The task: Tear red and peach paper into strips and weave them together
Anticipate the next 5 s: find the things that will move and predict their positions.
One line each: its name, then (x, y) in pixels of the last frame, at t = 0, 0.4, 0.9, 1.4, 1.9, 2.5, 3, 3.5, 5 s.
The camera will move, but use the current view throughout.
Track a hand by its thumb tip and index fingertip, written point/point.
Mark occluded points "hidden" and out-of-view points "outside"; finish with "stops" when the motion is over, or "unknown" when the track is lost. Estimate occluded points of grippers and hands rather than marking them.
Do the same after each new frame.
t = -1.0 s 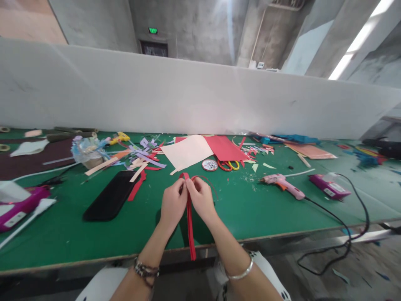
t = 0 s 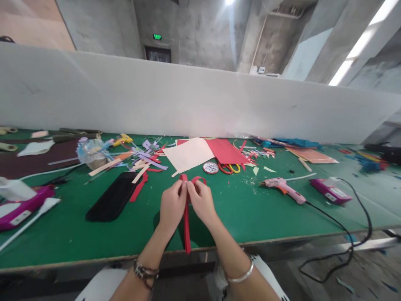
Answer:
red paper strip: (187, 209) (189, 206) (188, 191) (192, 177) (199, 177) (196, 175) stops
red paper strip: (185, 209) (187, 206) (186, 191) (184, 177) (188, 178) (186, 178) (181, 176) (182, 175) (184, 174)

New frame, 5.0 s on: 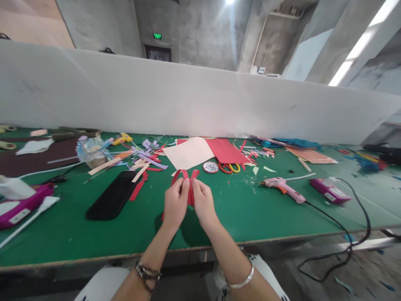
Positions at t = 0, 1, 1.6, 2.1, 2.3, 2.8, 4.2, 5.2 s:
red paper strip: (194, 175) (200, 174) (201, 177) (187, 189) (189, 193) (218, 163) (167, 195) (197, 191)
red paper strip: (184, 173) (184, 172) (173, 176) (160, 188) (154, 195) (131, 217) stops
left hand: (188, 180)/(187, 194) (192, 183)/(188, 197) (176, 184)/(176, 196) (189, 196)/(187, 173) (188, 191)/(194, 189) (187, 181)/(191, 183) (174, 177)/(178, 186) (195, 194)/(193, 204)
right hand: (194, 178)/(192, 192) (198, 178)/(198, 193) (205, 173)/(204, 184) (190, 198)/(191, 210) (193, 203)/(195, 216) (223, 171)/(220, 185) (186, 194)/(186, 198) (200, 183)/(198, 184)

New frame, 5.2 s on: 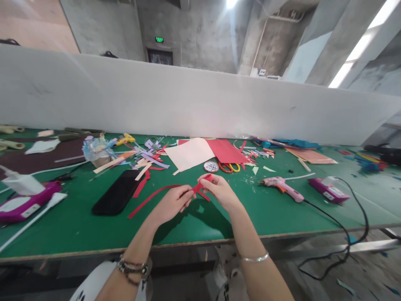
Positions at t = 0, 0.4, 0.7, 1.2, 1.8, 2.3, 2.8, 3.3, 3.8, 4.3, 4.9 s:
red paper strip: (198, 187) (194, 181) (188, 189) (187, 185) (187, 184) (187, 184) (186, 183) (184, 177) (184, 173) (184, 177) (185, 181)
left hand: (195, 191)/(194, 200) (184, 185)/(181, 195) (188, 189)/(187, 199) (186, 183)/(185, 192) (184, 182)/(186, 191) (184, 179)/(185, 182) (179, 178)/(180, 183) (163, 171)/(165, 175) (159, 169)/(161, 172) (160, 170)/(162, 174) (179, 179)/(181, 181)
right hand: (201, 180)/(199, 181) (208, 175)/(210, 175) (190, 193)/(189, 191) (191, 189)/(193, 196) (190, 187)/(195, 197) (192, 185)/(192, 197) (192, 190)/(193, 197) (206, 184)/(207, 188) (210, 176)/(210, 181) (208, 178)/(208, 180) (192, 186)/(190, 195)

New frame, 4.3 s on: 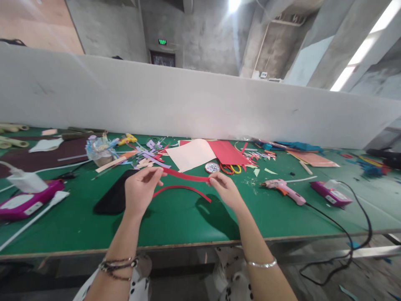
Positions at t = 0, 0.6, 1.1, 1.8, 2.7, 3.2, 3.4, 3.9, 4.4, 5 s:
red paper strip: (186, 177) (187, 182) (186, 184) (185, 176) (196, 190) (196, 187) (193, 184) (194, 192) (168, 216) (145, 205)
left hand: (162, 170)/(164, 173) (181, 179)/(183, 182) (182, 178)/(182, 183) (162, 171)/(163, 174) (190, 185)/(194, 183) (189, 187)/(184, 200) (177, 186)/(168, 200) (192, 195)/(195, 190) (182, 195)/(178, 205) (153, 189)/(152, 189)
right hand: (210, 179)/(209, 181) (193, 186)/(191, 195) (193, 189)/(192, 197) (206, 181)/(208, 186) (200, 187)/(203, 198) (209, 178)/(212, 189) (216, 174)/(218, 185) (198, 187)/(204, 198) (191, 185)/(195, 195) (209, 183)/(206, 183)

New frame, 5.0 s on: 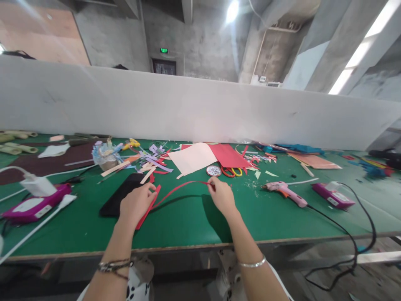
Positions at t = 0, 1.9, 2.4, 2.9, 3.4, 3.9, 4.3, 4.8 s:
red paper strip: (182, 186) (193, 192) (193, 204) (196, 185) (192, 190) stops
left hand: (157, 191)/(156, 192) (198, 186)/(201, 194) (201, 192)/(205, 207) (186, 188)/(185, 191) (192, 189)/(192, 195) (190, 187)/(191, 191) (189, 185)/(190, 189) (186, 183)/(186, 183)
right hand: (210, 186)/(208, 185) (198, 200)/(193, 207) (200, 191)/(197, 188) (213, 180)/(213, 177) (198, 192)/(198, 198) (197, 193)/(196, 198) stops

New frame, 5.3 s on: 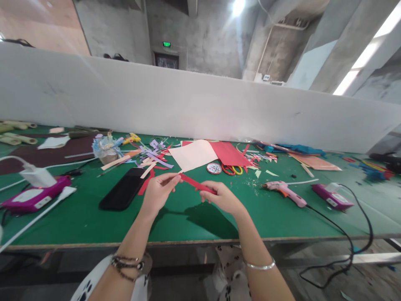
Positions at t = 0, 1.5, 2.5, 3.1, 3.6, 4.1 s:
red paper strip: (191, 181) (191, 173) (191, 174) (191, 174) (188, 183) (186, 184)
left hand: (182, 176)/(182, 177) (170, 172)/(171, 173) (173, 173)/(173, 175) (171, 173)/(173, 179) (183, 182)/(185, 186) (179, 179)/(180, 188)
right hand: (201, 192)/(196, 193) (218, 174)/(216, 178) (218, 174)/(217, 178) (218, 175)/(218, 179) (195, 186)/(191, 180) (194, 187)/(194, 198)

